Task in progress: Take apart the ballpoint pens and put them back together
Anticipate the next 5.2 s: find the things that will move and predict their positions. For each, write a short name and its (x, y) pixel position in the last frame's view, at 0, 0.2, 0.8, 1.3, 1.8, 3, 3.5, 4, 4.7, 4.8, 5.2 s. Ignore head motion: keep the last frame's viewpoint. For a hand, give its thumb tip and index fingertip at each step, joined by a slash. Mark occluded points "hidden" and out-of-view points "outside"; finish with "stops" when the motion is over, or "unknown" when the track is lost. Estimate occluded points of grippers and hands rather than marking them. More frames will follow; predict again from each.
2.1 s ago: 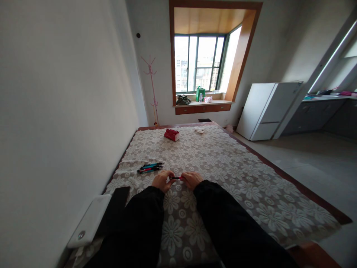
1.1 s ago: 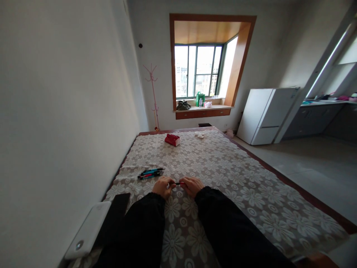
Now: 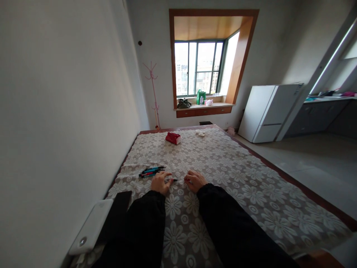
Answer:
left hand: (172, 179)/(172, 176) (176, 184)/(176, 183) (173, 182)/(174, 182) (176, 185)/(177, 184) (175, 184)/(177, 182) (169, 182)/(176, 181) (174, 185)/(174, 184) (174, 185)/(174, 184) (172, 185)/(174, 182) stops
right hand: (186, 181)/(185, 181) (186, 181)/(184, 182) (190, 181)/(188, 181) (186, 184)/(184, 183) (188, 182)/(188, 180) (193, 179)/(188, 177) (185, 187)/(184, 186) (189, 186)/(184, 185) (192, 181)/(187, 179) stops

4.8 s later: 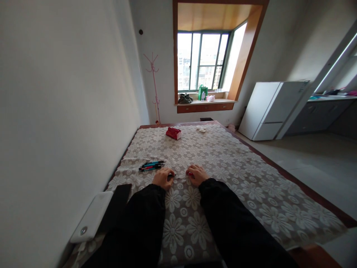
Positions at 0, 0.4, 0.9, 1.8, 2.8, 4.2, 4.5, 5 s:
red pen barrel: (190, 174) (190, 174) (191, 175) (176, 170) (179, 174) (179, 174) (179, 174) (176, 172)
left hand: (171, 179)/(174, 176) (173, 179)/(175, 175) (175, 180)/(178, 178) (175, 173)/(178, 170) (178, 177)/(181, 174) (178, 177)/(180, 174) (178, 177)/(180, 174) (176, 174)/(177, 170)
right hand: (190, 176)/(186, 175) (190, 176)/(187, 175) (193, 176)/(186, 171) (185, 179)/(183, 178) (183, 175)/(183, 175) (183, 174)/(184, 173) (183, 174)/(184, 174) (183, 174)/(181, 168)

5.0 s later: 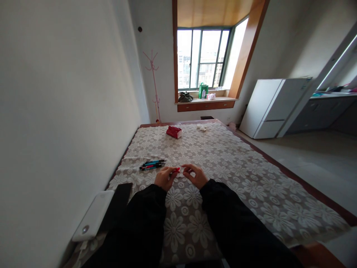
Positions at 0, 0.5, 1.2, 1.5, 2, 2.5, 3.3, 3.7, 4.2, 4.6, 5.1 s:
red pen barrel: (177, 170) (169, 166) (178, 173) (177, 171) (180, 174) (180, 174) (179, 175) (180, 178) (180, 178) (179, 176) (164, 163)
thin pen refill: hidden (178, 177) (188, 166) (189, 166) (187, 168) (185, 169) (183, 172) (184, 172) (183, 171) (183, 172) hidden
left hand: (177, 173)/(178, 169) (173, 168)/(170, 167) (180, 177)/(181, 174) (179, 176)/(181, 173) (181, 178)/(182, 175) (181, 178)/(182, 174) (180, 177)/(183, 176) (182, 180)/(183, 180) (181, 181)/(183, 179) (181, 179)/(182, 178) (166, 165)/(166, 163)
right hand: (184, 173)/(182, 167) (186, 177)/(185, 178) (188, 166)/(190, 165) (187, 169)/(189, 169) (185, 171)/(185, 170) (186, 170)/(185, 169) (184, 171)/(183, 171) (183, 171)/(183, 173) (183, 171)/(183, 174) (183, 171)/(182, 174) (179, 184)/(175, 176)

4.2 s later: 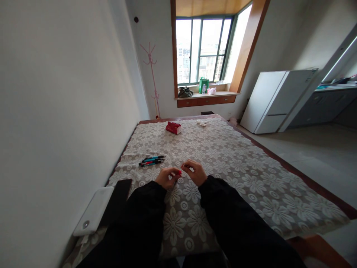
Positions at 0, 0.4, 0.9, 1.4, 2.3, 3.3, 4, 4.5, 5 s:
red pen barrel: (178, 174) (178, 172) (162, 160) (167, 160) (174, 166) (176, 167) (168, 162) (171, 165) (173, 167)
black pen grip section: (171, 171) (171, 171) (171, 171) (171, 171) hidden hidden (178, 173) (183, 171) (190, 159)
left hand: (180, 177)/(182, 175) (180, 175)/(181, 174) (164, 161)/(165, 159) (168, 164)/(170, 162) (173, 169)/(178, 163) (175, 171)/(181, 165) (168, 165)/(170, 160) (171, 167)/(174, 163) (173, 169)/(176, 166)
right hand: (181, 167)/(182, 170) (181, 168)/(181, 170) (178, 180)/(174, 172) (179, 176)/(178, 174) (192, 158)/(191, 157) (184, 165)/(183, 162) (179, 176)/(179, 174) (187, 173)/(182, 171) (190, 160)/(192, 157)

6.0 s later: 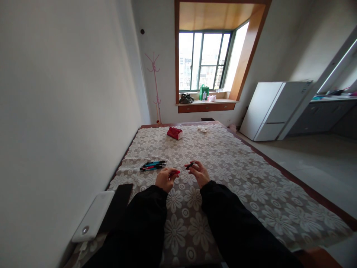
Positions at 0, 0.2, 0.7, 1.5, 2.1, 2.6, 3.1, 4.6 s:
black pen grip section: (189, 165) (187, 169) (185, 173) (183, 173) (183, 174) (183, 175) (186, 170) (185, 170)
left hand: (177, 175)/(179, 172) (178, 175)/(180, 173) (177, 175)/(181, 174) (177, 174)/(179, 172) (177, 175)/(180, 173) (178, 175)/(181, 174) (169, 166)/(169, 179) (171, 168)/(168, 177)
right hand: (189, 168)/(192, 163) (186, 172)/(188, 168) (183, 176)/(187, 174) (186, 173)/(186, 176) (185, 174)/(186, 176) (186, 175)/(188, 180) (188, 171)/(185, 171) (187, 170)/(184, 170)

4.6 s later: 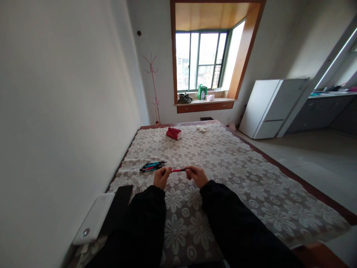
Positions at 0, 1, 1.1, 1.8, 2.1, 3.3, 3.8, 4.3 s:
red pen barrel: (177, 170) (181, 172) (187, 170) (206, 161) stops
black pen grip section: (184, 170) (189, 172) (194, 168) (212, 161) stops
left hand: (170, 168)/(168, 177) (177, 173)/(175, 174) (175, 173)/(174, 173) (158, 171)/(159, 168) (156, 171)/(158, 165) (178, 176)/(177, 174) (177, 180)/(179, 176) (163, 177)/(167, 170)
right hand: (186, 170)/(183, 170) (187, 173)/(185, 172) (193, 168)/(191, 168) (211, 162)/(208, 158) (211, 159)/(208, 157) (186, 177)/(185, 176) stops

